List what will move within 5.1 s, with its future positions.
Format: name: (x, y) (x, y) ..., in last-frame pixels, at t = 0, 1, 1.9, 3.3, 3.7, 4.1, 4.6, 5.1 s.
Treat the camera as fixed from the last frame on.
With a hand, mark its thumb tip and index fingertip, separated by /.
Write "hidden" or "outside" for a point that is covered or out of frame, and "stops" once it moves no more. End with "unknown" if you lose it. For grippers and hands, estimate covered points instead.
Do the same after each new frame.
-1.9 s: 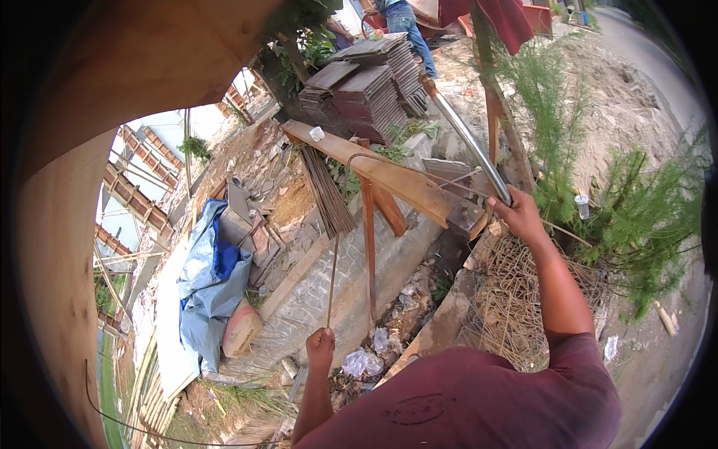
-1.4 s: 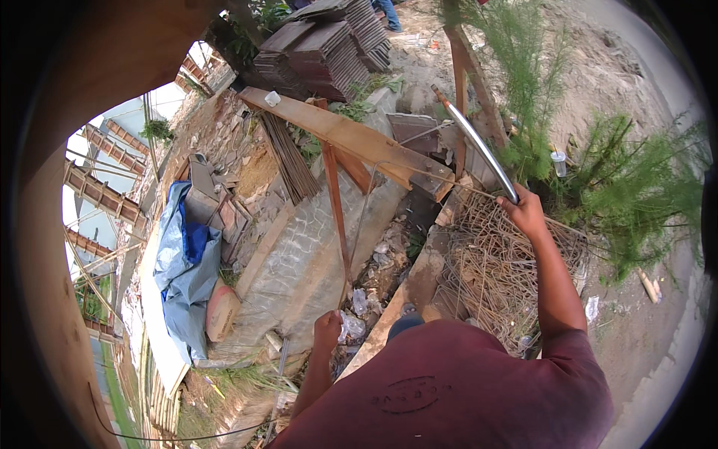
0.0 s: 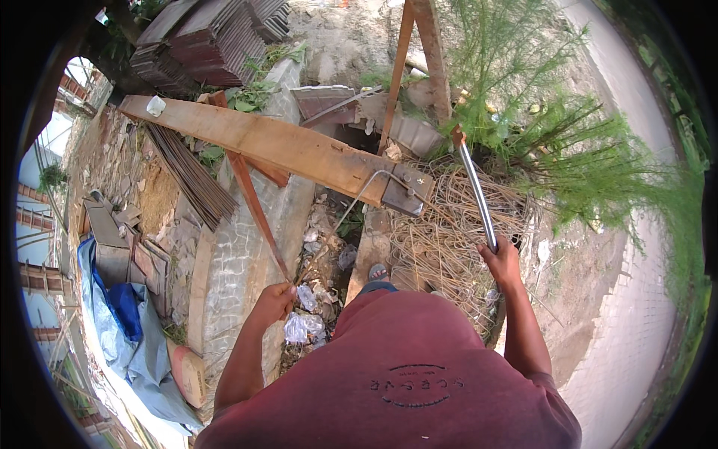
steel rebar bending lever: (477, 189) (469, 178) (494, 194) (470, 158) (474, 169) (497, 185) (480, 216) (473, 227)
bent steel rebar rod: (395, 178) (388, 173) (393, 176) (389, 173) (377, 162) (441, 296) (399, 194) (385, 173)
left hand: (295, 288)/(294, 301) (345, 191)/(340, 207) (346, 189)/(341, 202) (328, 279)/(318, 272) (380, 384)/(376, 380) (468, 378)/(464, 373) (373, 351)/(366, 355) (364, 362)/(358, 368)
right hand: (481, 247)/(492, 252) (474, 236)/(486, 240) (530, 188)/(532, 185) (503, 151)/(502, 147) (507, 172)/(509, 167) (514, 197)/(516, 189) (498, 234)/(509, 228) (504, 256)/(513, 259)

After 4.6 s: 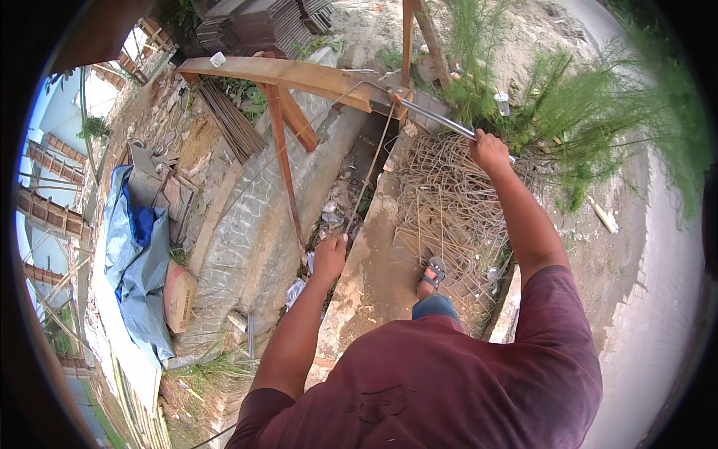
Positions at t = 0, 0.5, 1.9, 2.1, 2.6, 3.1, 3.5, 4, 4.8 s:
steel rebar bending lever: (451, 125) (446, 134) (437, 140) (437, 145) (438, 140) (429, 119) (389, 63) (487, 111) (417, 128)
bent steel rebar rod: (378, 89) (376, 89) (361, 86) (369, 87) (367, 85) (285, 211) (374, 27) outside (251, 140)
left hand: (346, 236)/(341, 249) (336, 246)/(331, 260) (255, 194)/(254, 197) (257, 199)/(257, 205) (258, 199)/(257, 209) (273, 221)/(275, 233) (347, 164)/(350, 157) outside (272, 87)/(258, 107)
right hand: (470, 141)/(481, 139) (475, 156)/(488, 166) (454, 189)/(468, 204) (454, 182)/(464, 204) (458, 182)/(466, 204) (389, 186)/(394, 192) (342, 119)/(348, 129) (440, 169)/(447, 179) (408, 161)/(413, 164)

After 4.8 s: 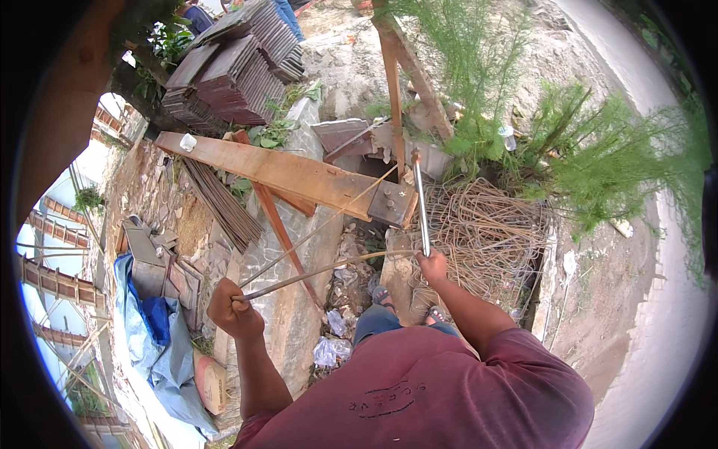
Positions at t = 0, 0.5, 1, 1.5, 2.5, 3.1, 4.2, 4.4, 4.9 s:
steel rebar bending lever: (422, 205) (458, 106) (454, 121) (451, 164) (438, 175) (485, 214) (477, 194) (476, 194) (478, 230)
bent steel rebar rod: (245, 297) (249, 289) (165, 93) (272, 163) (293, 151) (317, 168) (339, 180) (341, 183) (347, 190)
left hand: (247, 308)/(239, 302) (252, 293)/(239, 276) (136, 139)/(149, 165) (256, 178)/(257, 189) (285, 168)/(269, 159) (283, 163)/(264, 156) (280, 162)/(262, 155) unknown
right hand: (418, 248)/(423, 247) (447, 160)/(453, 155) (467, 193)/(470, 189) (474, 222)/(482, 219) (445, 231)/(455, 232) (522, 223)/(534, 224) (504, 152)/(502, 150) (503, 154)/(501, 154) (530, 213)/(530, 214)

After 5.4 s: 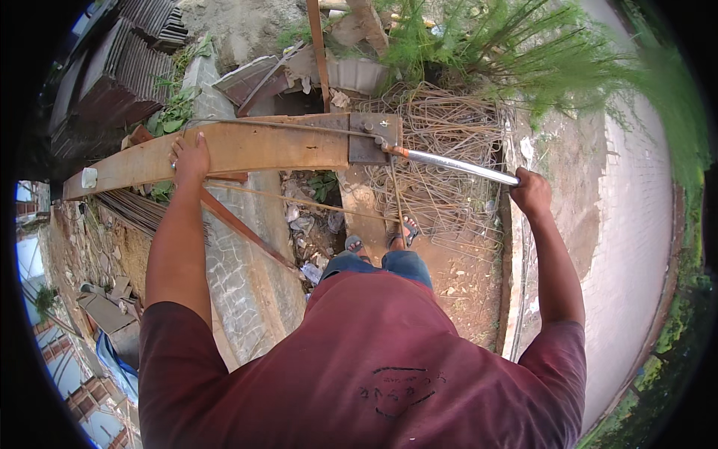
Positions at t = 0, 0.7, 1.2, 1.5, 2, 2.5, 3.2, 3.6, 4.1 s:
steel rebar bending lever: (458, 165) (466, 166) (455, 180) (440, 207) (454, 179) (458, 174) (447, 171) (381, 160) (432, 110)
right hand: (515, 177)/(522, 182) (519, 183)/(541, 180) (495, 212)/(519, 218) (468, 247)/(486, 260) (491, 212)/(508, 216) (501, 196)/(523, 199) (466, 217)/(474, 217) (399, 225)/(405, 227) (415, 209)/(421, 214)

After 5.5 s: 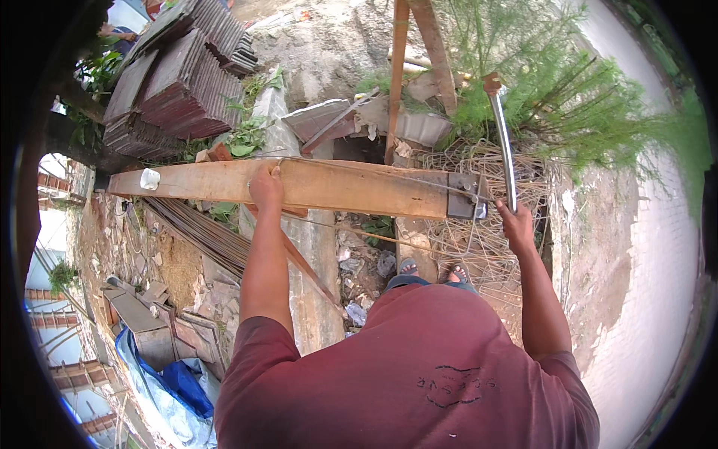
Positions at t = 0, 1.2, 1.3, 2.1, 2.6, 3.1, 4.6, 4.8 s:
steel rebar bending lever: (506, 147) (510, 154) (511, 156) (508, 159) (511, 173) (504, 257) (485, 367) (487, 353)
bent steel rebar rod: (381, 173) (382, 187) (383, 187) (375, 195) (368, 197) (358, 193) (448, 219) (454, 229)
left hand: (277, 170)/(269, 171) (263, 176)/(247, 176) (264, 176)/(248, 177) (264, 171)/(256, 178) (258, 175)/(250, 179) (259, 174)/(254, 171) (395, 246)/(396, 239) (401, 243)/(400, 239)
right hand: (500, 204)/(503, 213) (520, 114)/(514, 113) (521, 118)/(517, 116) (524, 115)/(521, 113) (538, 133)/(536, 131) (552, 275)/(553, 277) (481, 384)/(481, 386) (481, 371)/(480, 376)

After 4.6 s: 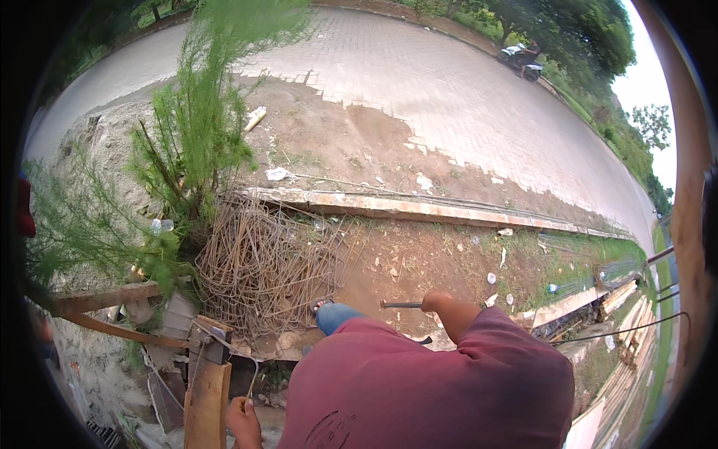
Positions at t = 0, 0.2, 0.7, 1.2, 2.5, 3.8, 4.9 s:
steel rebar bending lever: (408, 304) (394, 301) (351, 256) (367, 243) (271, 273) (198, 252) (196, 261)
bent steel rebar rod: (233, 352) (239, 355) (169, 330) (200, 359) (206, 358) stops
left hand: (252, 405)/(247, 402) (244, 406)/(241, 405) (187, 401)/(185, 400) (231, 414)/(241, 410) (231, 407)/(242, 408) (235, 398)/(247, 398) (234, 402)/(248, 402)
right hand: (426, 309)/(430, 306) (412, 308)/(420, 307) (373, 256)/(383, 253) (383, 237)/(389, 234) (305, 235)/(306, 222) (182, 235)/(178, 225) (172, 217)/(168, 216)

